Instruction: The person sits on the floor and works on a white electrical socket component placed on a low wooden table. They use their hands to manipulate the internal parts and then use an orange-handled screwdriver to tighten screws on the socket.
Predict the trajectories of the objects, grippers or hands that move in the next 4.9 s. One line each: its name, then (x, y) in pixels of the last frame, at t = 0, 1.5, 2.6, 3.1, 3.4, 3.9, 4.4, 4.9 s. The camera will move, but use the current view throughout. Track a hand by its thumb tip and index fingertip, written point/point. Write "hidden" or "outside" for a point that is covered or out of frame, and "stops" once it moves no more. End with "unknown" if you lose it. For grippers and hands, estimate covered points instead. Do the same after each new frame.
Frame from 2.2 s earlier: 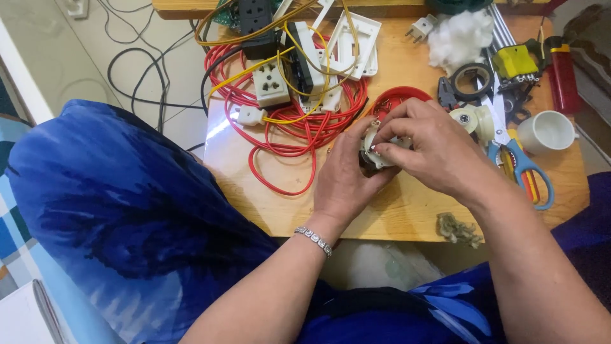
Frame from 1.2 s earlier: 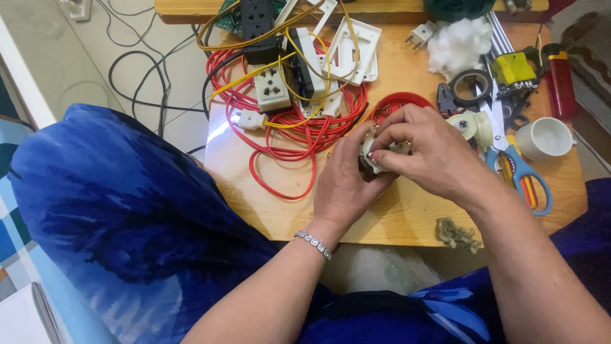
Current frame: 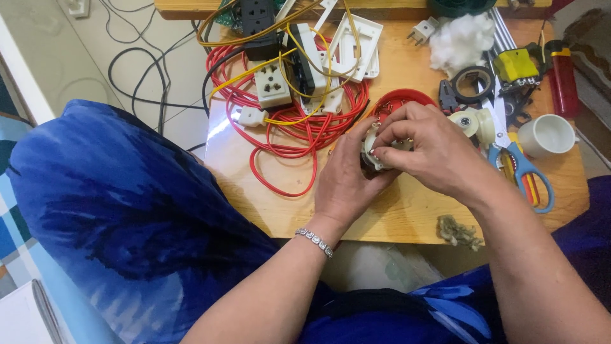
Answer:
left hand: (398, 173)/(372, 119) (401, 173)/(372, 118) (405, 175)/(368, 116) (400, 177)/(371, 119) (394, 177)/(372, 121) (383, 181)/(378, 125) (394, 174)/(379, 126) (403, 174)/(373, 128)
right hand: (382, 156)/(379, 153) (388, 154)/(383, 150) (433, 119)/(417, 139) (421, 121)/(408, 143) (419, 114)/(407, 137) (425, 113)/(407, 132) (421, 116)/(406, 129) (425, 112)/(407, 128)

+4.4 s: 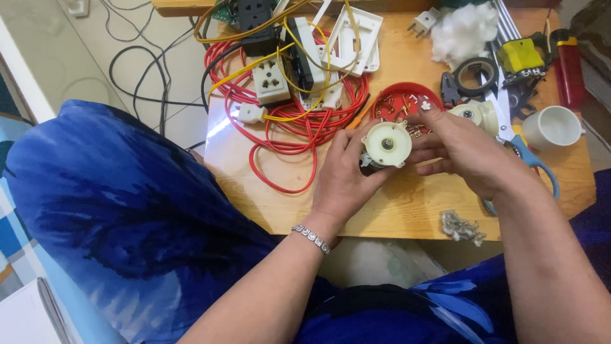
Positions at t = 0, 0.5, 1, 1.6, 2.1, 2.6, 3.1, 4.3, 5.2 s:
left hand: (393, 170)/(378, 121) (402, 170)/(371, 122) (393, 171)/(372, 129) stops
right hand: (420, 110)/(405, 124) (424, 106)/(407, 123) (427, 103)/(404, 121) (415, 112)/(413, 105) (416, 101)/(410, 99) (408, 101)/(410, 97) (409, 100)/(414, 98) (409, 99)/(415, 101) (393, 130)/(395, 125)

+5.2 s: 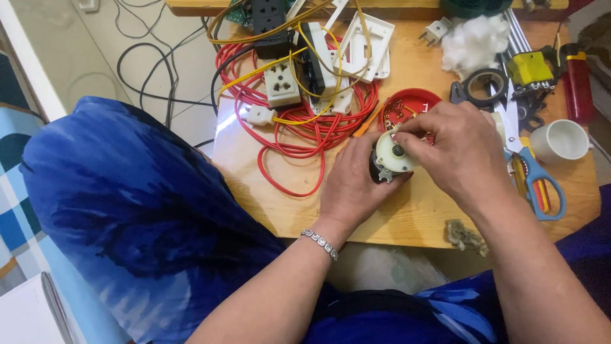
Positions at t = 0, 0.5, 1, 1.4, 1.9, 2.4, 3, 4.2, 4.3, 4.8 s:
right hand: (403, 138)/(406, 133) (415, 137)/(413, 132) (406, 141)/(405, 130) (406, 141)/(401, 130) (407, 139)/(408, 131) (404, 139)/(408, 133) (396, 138)/(401, 134) (403, 137)/(408, 134) (399, 138)/(403, 134) (419, 139)/(416, 133)

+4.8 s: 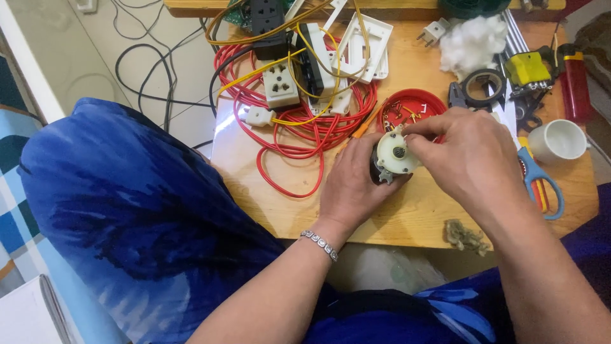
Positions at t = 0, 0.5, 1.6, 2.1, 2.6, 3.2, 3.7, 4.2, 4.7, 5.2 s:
left hand: (403, 178)/(381, 137) (404, 176)/(381, 136) (403, 177)/(380, 137) (407, 174)/(380, 134) (400, 176)/(381, 137) (403, 176)/(387, 123) (403, 177)/(388, 125) (403, 176)/(388, 126) (402, 178)/(388, 126) (400, 177)/(384, 128)
right hand: (417, 139)/(414, 133) (409, 139)/(406, 130) (420, 134)/(414, 130) (428, 142)/(421, 137) (409, 142)/(402, 134) stops

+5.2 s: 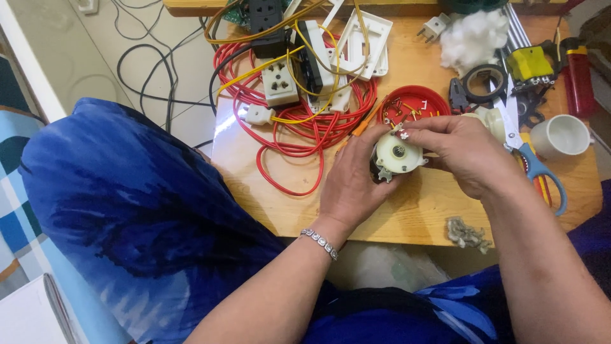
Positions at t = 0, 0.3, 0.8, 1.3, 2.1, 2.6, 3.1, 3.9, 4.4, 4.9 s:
right hand: (409, 134)/(404, 133) (409, 133)/(404, 133) (408, 135)/(405, 133) (411, 132)/(405, 133) (419, 162)/(413, 154) (420, 166)/(414, 153) (423, 160)/(415, 151) (418, 162)/(412, 151) (421, 160)/(413, 149) (415, 161)/(413, 150)

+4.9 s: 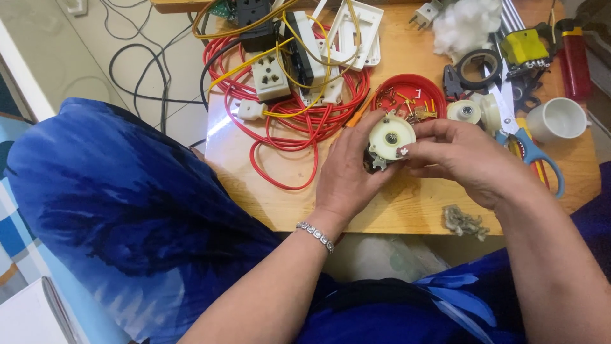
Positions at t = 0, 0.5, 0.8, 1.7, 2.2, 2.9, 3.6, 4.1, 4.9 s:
left hand: (397, 165)/(381, 112) (397, 166)/(377, 107) (395, 166)/(377, 106) (400, 162)/(372, 103) (399, 165)/(375, 106) (400, 165)/(378, 109) (397, 165)/(375, 117) stops
right hand: (407, 150)/(405, 140) (412, 142)/(405, 134) (408, 146)/(405, 135) (413, 157)/(405, 149) (414, 137)/(404, 125) (417, 131)/(407, 121) (412, 129)/(404, 123) (397, 122)/(398, 121) (414, 121)/(419, 112)

